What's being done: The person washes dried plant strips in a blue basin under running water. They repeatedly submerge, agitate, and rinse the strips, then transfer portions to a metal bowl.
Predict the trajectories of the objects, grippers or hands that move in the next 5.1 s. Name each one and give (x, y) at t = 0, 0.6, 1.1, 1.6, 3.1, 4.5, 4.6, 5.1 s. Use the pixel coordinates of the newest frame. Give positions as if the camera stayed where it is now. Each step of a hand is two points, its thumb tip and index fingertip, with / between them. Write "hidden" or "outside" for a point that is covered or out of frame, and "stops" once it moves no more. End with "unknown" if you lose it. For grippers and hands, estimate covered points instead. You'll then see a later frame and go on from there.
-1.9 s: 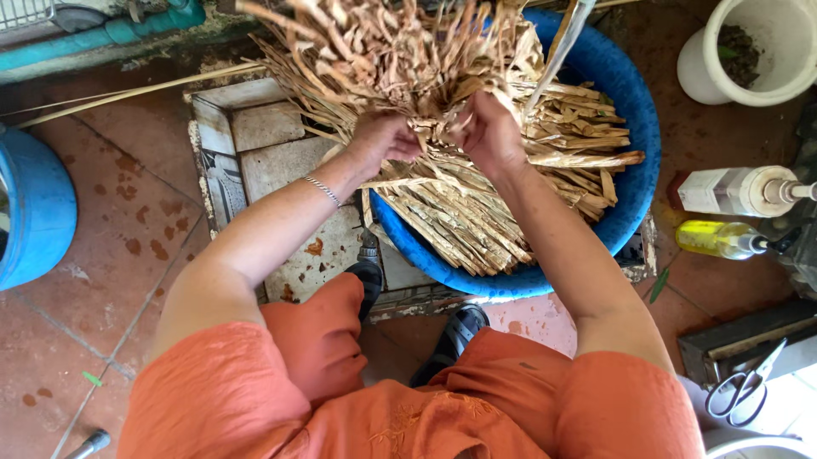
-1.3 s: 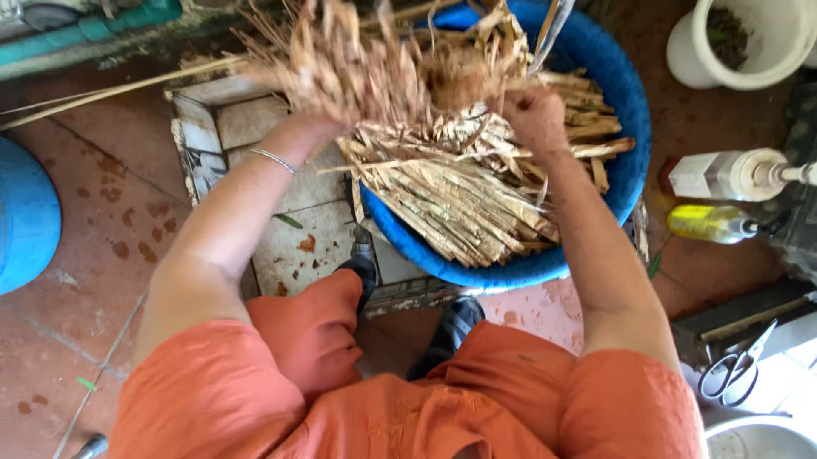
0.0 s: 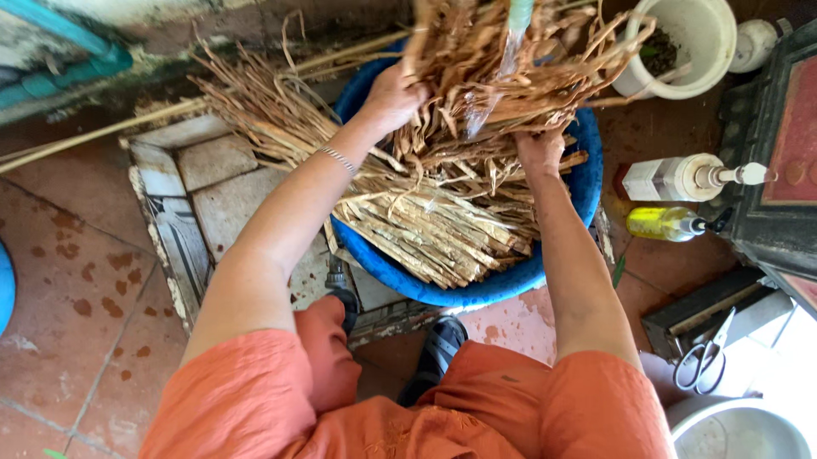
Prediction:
bundle of dried plant strips: (479, 96) (487, 115) (428, 133) (483, 130) (454, 122) (426, 141) (398, 146) (426, 155)
left hand: (425, 91)/(423, 83) (464, 127)/(459, 111) (361, 92)/(349, 91) (462, 132)/(454, 118) (453, 125)/(442, 111) (439, 100)/(416, 101) (368, 39)/(354, 57) unknown
right hand: (515, 112)/(538, 100) (502, 107)/(531, 82) (521, 115)/(548, 108) (504, 129)/(528, 111) (485, 76)/(545, 33) (462, 99)/(447, 67) unknown

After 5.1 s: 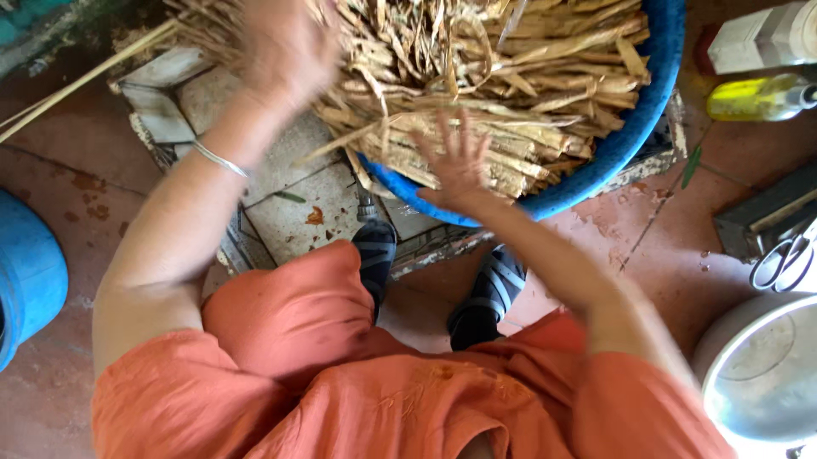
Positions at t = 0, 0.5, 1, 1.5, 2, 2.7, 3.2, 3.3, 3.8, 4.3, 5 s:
bundle of dried plant strips: (460, 77) (451, 93) (450, 116) (437, 96) (460, 77) (451, 46) (450, 43) (454, 57) (451, 82) (459, 49) (472, 39)
right hand: (419, 198)/(416, 131) (521, 152)/(491, 127) (472, 198)/(481, 137) (479, 154)/(483, 137) (484, 146)/(511, 87) (488, 133)/(460, 94) (490, 154)/(517, 80) (471, 171)/(496, 92) (464, 191)/(471, 137) (495, 153)/(491, 152) (474, 165)/(471, 127)

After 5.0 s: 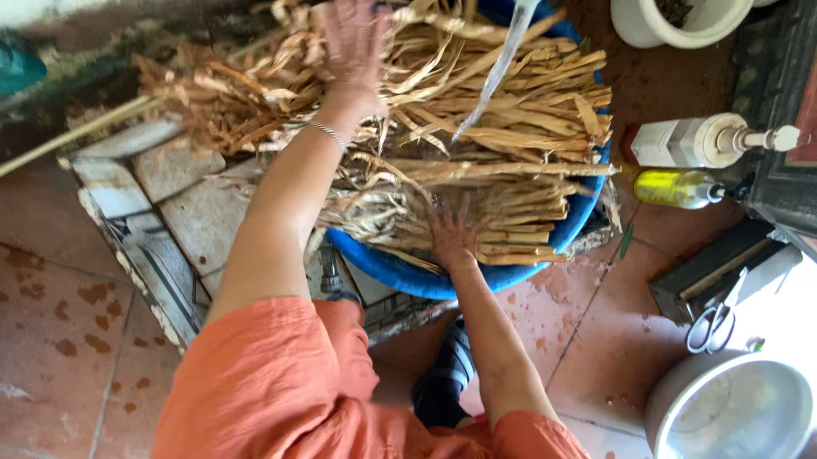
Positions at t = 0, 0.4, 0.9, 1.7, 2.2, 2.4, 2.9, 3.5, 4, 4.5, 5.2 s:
bundle of dried plant strips: (428, 134) (425, 152) (418, 165) (414, 193) (411, 168) (406, 172) (407, 183) (420, 166) (427, 133) (447, 132) (463, 112)
left hand: (400, 123)/(390, 14) (369, 157)/(387, 124) (391, 224)/(404, 210) (371, 147)/(366, 146) (364, 140)/(356, 92) (367, 173)/(347, 93) (349, 271)/(361, 214) (368, 163)/(369, 140) (331, 116)/(327, 80) (319, 182)/(377, 159) (338, 155)/(363, 149)
right hand: (436, 229)/(432, 198) (435, 253)/(438, 222) (407, 143)/(415, 108) (443, 205)/(454, 167) (455, 128)/(467, 126) (459, 137)/(477, 141) (439, 275)/(456, 202) (430, 228)/(450, 181) (443, 213)/(464, 145) (445, 228)/(430, 179) (444, 184)/(437, 165)

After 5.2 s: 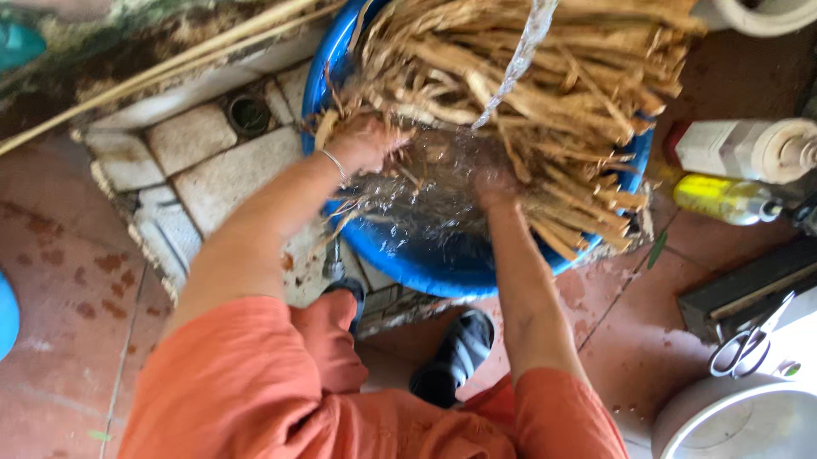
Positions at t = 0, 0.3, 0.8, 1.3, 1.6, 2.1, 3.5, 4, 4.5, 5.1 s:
bundle of dried plant strips: (498, 115) (480, 117) (465, 145) (454, 118) (454, 142) (399, 106) (433, 135) (444, 146) (465, 122) (415, 116)
low wooden stool: hidden hidden hidden hidden hidden outside (370, 392) stops
left hand: (373, 154)/(396, 148) (360, 111)/(351, 69) (363, 258)/(387, 173) (354, 211)/(383, 178) (326, 139)/(330, 69) (280, 138)/(263, 87) (286, 135)/(263, 107) (281, 121)/(255, 101) (386, 150)/(377, 131) (383, 244)/(425, 163)
right hand: (473, 184)/(468, 164) (482, 176)/(470, 154) (454, 259)/(475, 175) (493, 182)/(476, 165) (483, 219)/(487, 158) (591, 418)/(636, 387) (497, 321)/(509, 320) (497, 290)/(512, 280) (545, 258)/(568, 233) (576, 160)/(632, 131)

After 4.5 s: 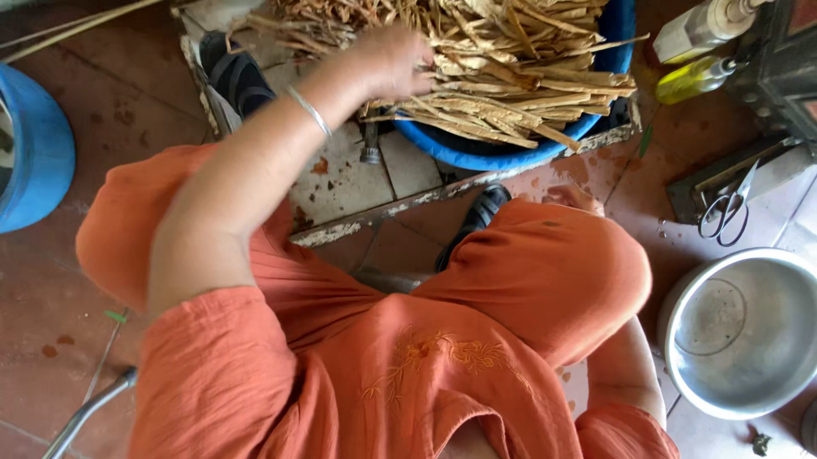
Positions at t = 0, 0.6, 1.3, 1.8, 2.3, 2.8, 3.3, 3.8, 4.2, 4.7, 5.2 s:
bundle of dried plant strips: (485, 64) (440, 81) (436, 106) (446, 84) (432, 97) (452, 73) (445, 87) (442, 121) (430, 125) (424, 153) (443, 83)
left hand: (424, 83)/(417, 73) (405, 191)/(446, 118) (418, 128)/(419, 111) (418, 133)/(427, 110) (410, 185)/(415, 141) (478, 61)/(473, 41) (438, 101)/(449, 30) (441, 114)/(440, 67) (431, 110)/(445, 47) (441, 111)/(416, 111) (458, 36)/(443, 1)
right hand: (542, 205)/(560, 186) (564, 125)/(607, 95) (507, 136)/(513, 119) (530, 128)/(548, 109) (461, 135)/(469, 69) (469, 149)/(461, 121) (506, 71)/(509, 10) (483, 58)/(500, 47) (481, 148)/(496, 104) (496, 112)/(498, 105) (513, 44)/(539, 3)

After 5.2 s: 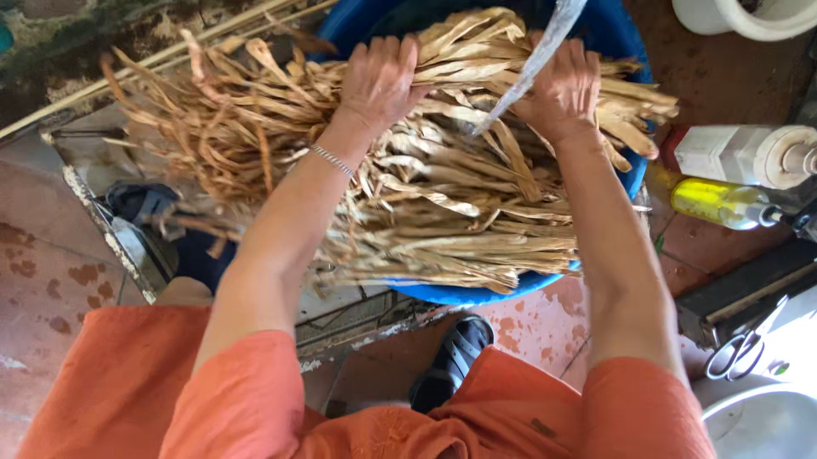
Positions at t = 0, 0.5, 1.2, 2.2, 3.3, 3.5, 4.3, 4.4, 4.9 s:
bundle of dried plant strips: (415, 147) (406, 191) (418, 174) (426, 180) (434, 196) (431, 201) (441, 204) (440, 203) (445, 156)
left hand: (429, 91)/(407, 50) (407, 204)/(415, 185) (421, 156)/(424, 142) (425, 41)/outside (391, 81)/(386, 97) (369, 86)/(356, 100) (398, 83)/(403, 100) (414, 91)/(410, 111) (378, 69)/(353, 30)
right hand: (498, 95)/(531, 42) (510, 215)/(530, 201) (444, 223)/(449, 148) (462, 192)/(473, 151) (426, 80)/(429, 82) (493, 78)/(492, 82) (396, 90)/(409, 89) (425, 70)/(440, 75) (512, 56)/(538, 44)

